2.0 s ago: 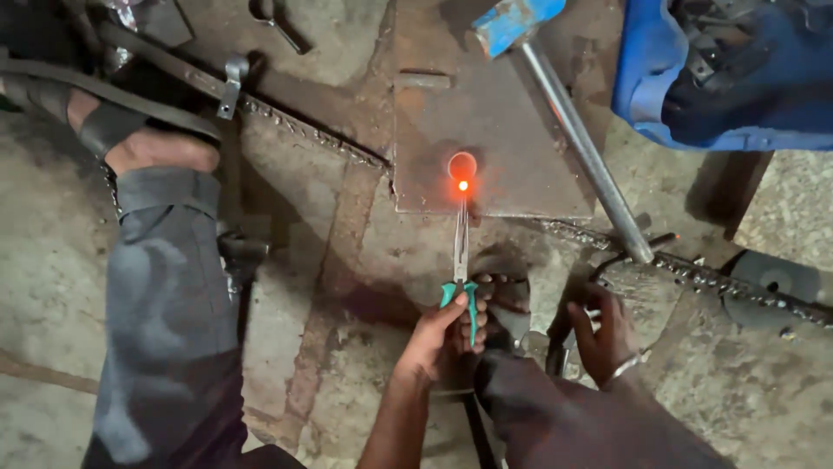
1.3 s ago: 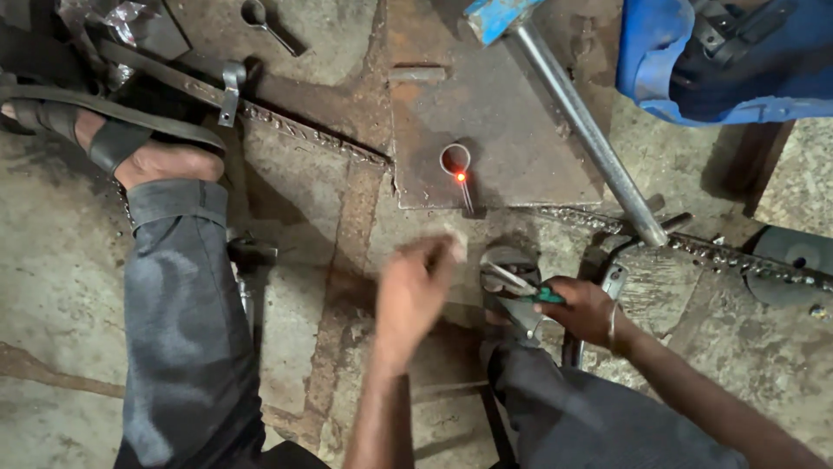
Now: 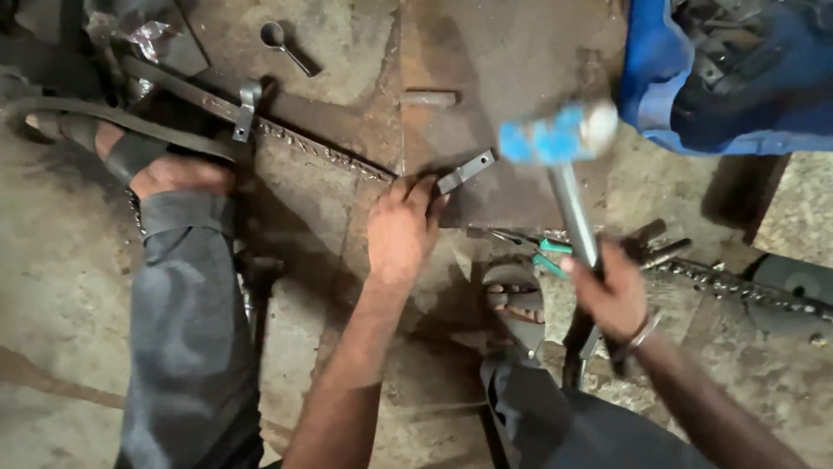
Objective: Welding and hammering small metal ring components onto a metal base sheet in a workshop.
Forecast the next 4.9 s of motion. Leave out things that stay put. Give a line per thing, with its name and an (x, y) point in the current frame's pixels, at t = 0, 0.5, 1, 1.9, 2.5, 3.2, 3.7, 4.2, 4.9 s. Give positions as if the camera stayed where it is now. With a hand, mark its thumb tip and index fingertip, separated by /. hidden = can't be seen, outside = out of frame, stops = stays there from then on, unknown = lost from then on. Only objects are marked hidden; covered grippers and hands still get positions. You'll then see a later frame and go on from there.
blue-headed hammer with steel handle: (570, 202) (581, 240) (540, 240) (547, 249) (542, 229) (561, 240) (575, 225) (588, 255) (588, 255)
left hand: (443, 200)/(430, 175) (439, 197)/(428, 176) (432, 190)/(419, 189) (458, 204)/(417, 174) (359, 182)/(310, 153) (423, 316)/(405, 298) (420, 309)/(405, 294) (438, 306)/(432, 297) (443, 313)/(434, 302)
right hand: (568, 259)/(585, 258) (570, 283)/(577, 278) (556, 290)/(566, 294) (540, 288)/(546, 283) (525, 276)/(528, 269) (536, 266)/(534, 280) (527, 267)/(554, 259) (691, 105)/(701, 69) (565, 154)/(573, 118)

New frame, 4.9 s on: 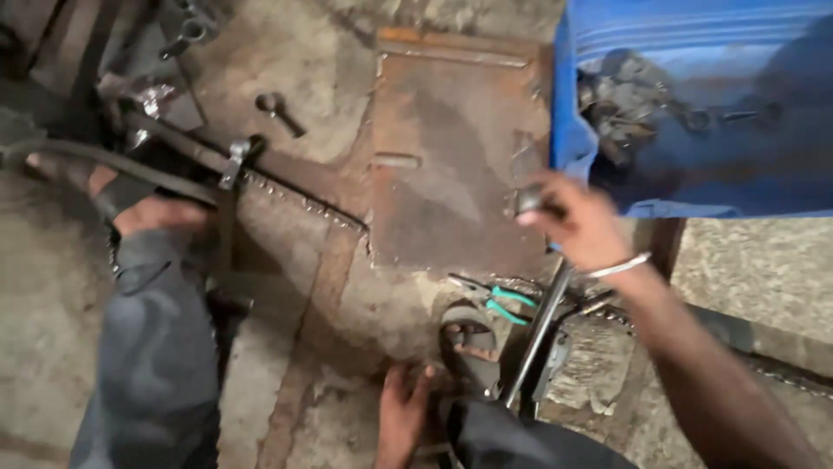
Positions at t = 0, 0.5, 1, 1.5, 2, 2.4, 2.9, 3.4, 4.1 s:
green-handled long-nose pliers: (492, 296) (492, 296) (500, 317) (431, 355) (427, 337) (425, 328) (428, 327) (439, 324) (449, 322)
small metal ring clamp: (527, 202) (430, 249) stops
left hand: (426, 372)/(417, 361) (425, 382)/(417, 369) (437, 381)/(435, 372) (448, 380)/(447, 372) (418, 357)/(410, 364) (416, 343)/(408, 357) (416, 343)/(429, 341) (428, 341)/(440, 336) (445, 351)/(465, 340)
right hand: (527, 217)/(532, 187) (475, 242)/(484, 227) (514, 344)/(517, 302) (455, 370)/(450, 368) (435, 368)/(432, 359) (432, 354)/(425, 345) (437, 351)/(433, 348) (448, 348)/(449, 347) (461, 344)/(457, 340)

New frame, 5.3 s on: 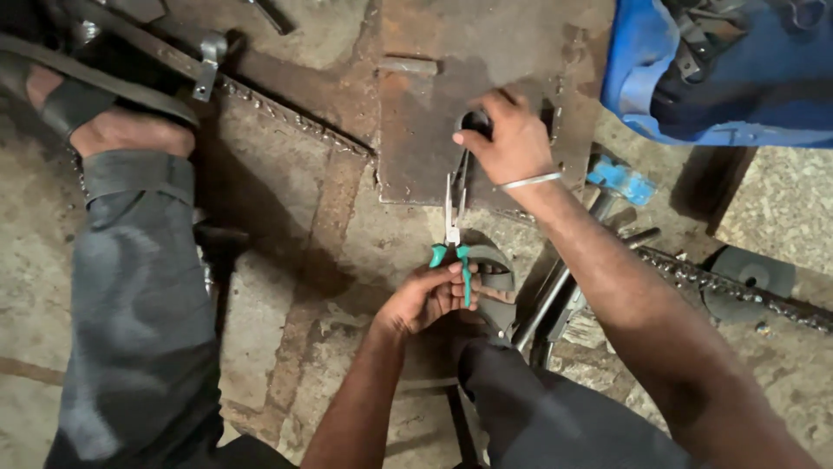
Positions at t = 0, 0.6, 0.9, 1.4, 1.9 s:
green-handled long-nose pliers: (453, 242) (473, 253) (477, 256) (463, 255) (458, 263)
blue-headed hammer with steel handle: (582, 237) (582, 237) (585, 249) (614, 236) (540, 255)
left hand: (457, 268)/(476, 270) (477, 264)/(491, 281) (482, 270)/(495, 288) (467, 271)/(478, 289) (462, 276)/(470, 291)
right hand: (459, 136)/(474, 105) (545, 212)/(564, 195) (540, 295)/(577, 282) (585, 267)/(600, 262) (544, 283)/(546, 274)

